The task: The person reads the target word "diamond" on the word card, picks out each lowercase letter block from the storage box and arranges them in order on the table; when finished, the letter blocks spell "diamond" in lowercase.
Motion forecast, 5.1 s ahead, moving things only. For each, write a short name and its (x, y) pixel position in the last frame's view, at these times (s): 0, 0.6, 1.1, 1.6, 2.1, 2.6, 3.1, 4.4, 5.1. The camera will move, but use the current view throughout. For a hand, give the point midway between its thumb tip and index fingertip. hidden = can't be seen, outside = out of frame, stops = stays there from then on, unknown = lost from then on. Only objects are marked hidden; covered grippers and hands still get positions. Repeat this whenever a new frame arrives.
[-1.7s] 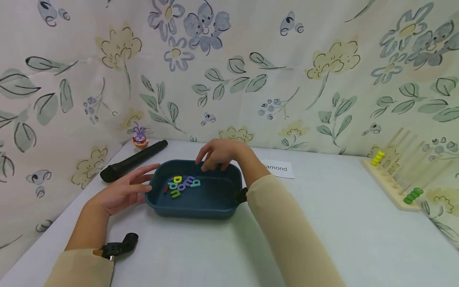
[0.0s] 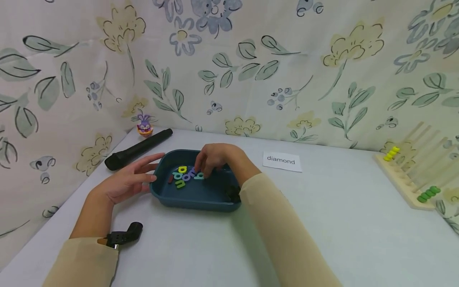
teal letter d block: (199, 176) (199, 181) (199, 181) (198, 180) (200, 176) (197, 168) (204, 161) (242, 159) (266, 163)
right hand: (199, 175) (199, 183) (200, 185) (199, 184) (201, 179) (196, 171) (204, 163) (240, 162) (264, 168)

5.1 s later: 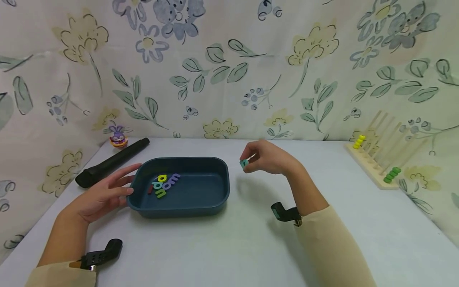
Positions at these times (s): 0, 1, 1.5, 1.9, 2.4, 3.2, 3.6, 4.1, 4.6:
teal letter d block: (245, 163) (256, 175) (254, 178) (251, 179) stops
right hand: (243, 167) (256, 179) (255, 181) (252, 183) (248, 184) (247, 184) (247, 184) (248, 183) (247, 174)

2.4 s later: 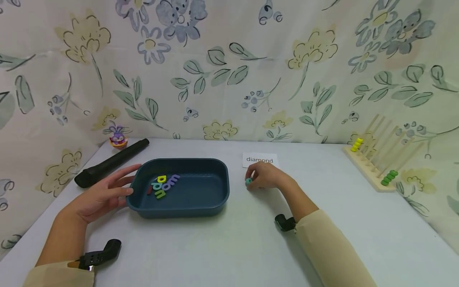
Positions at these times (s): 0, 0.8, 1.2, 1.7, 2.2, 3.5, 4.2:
right hand: (248, 185) (246, 185) (246, 186) (247, 184) (246, 175) (211, 154) (187, 160)

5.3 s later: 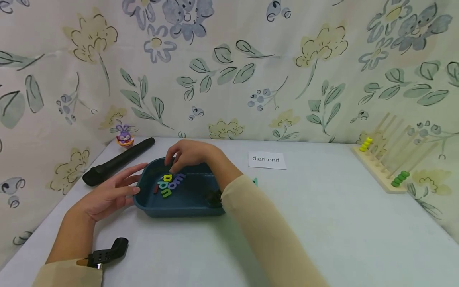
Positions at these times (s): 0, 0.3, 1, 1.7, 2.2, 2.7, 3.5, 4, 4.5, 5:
right hand: (167, 169) (161, 173) (158, 178) (154, 186) (154, 190) (155, 192) (162, 190) (162, 189) (159, 182) (152, 173)

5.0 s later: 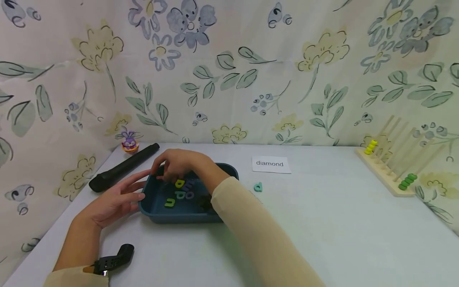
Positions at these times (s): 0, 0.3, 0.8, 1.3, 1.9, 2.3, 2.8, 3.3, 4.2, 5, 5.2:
red letter i block: hidden hidden (171, 171) (187, 160) (203, 157) (218, 159) (233, 160) (251, 167) (268, 179) (266, 187) (266, 187)
right hand: (157, 179) (157, 180) (168, 175) (184, 165) (200, 161) (213, 163) (229, 164) (248, 170) (266, 183) (265, 190) (265, 189)

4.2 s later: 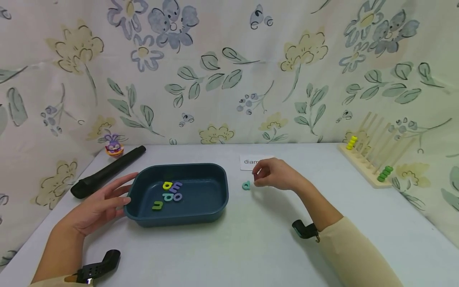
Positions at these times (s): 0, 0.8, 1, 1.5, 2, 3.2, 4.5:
right hand: (254, 181) (254, 188) (253, 187) (252, 187) (253, 188) (233, 157) (179, 160)

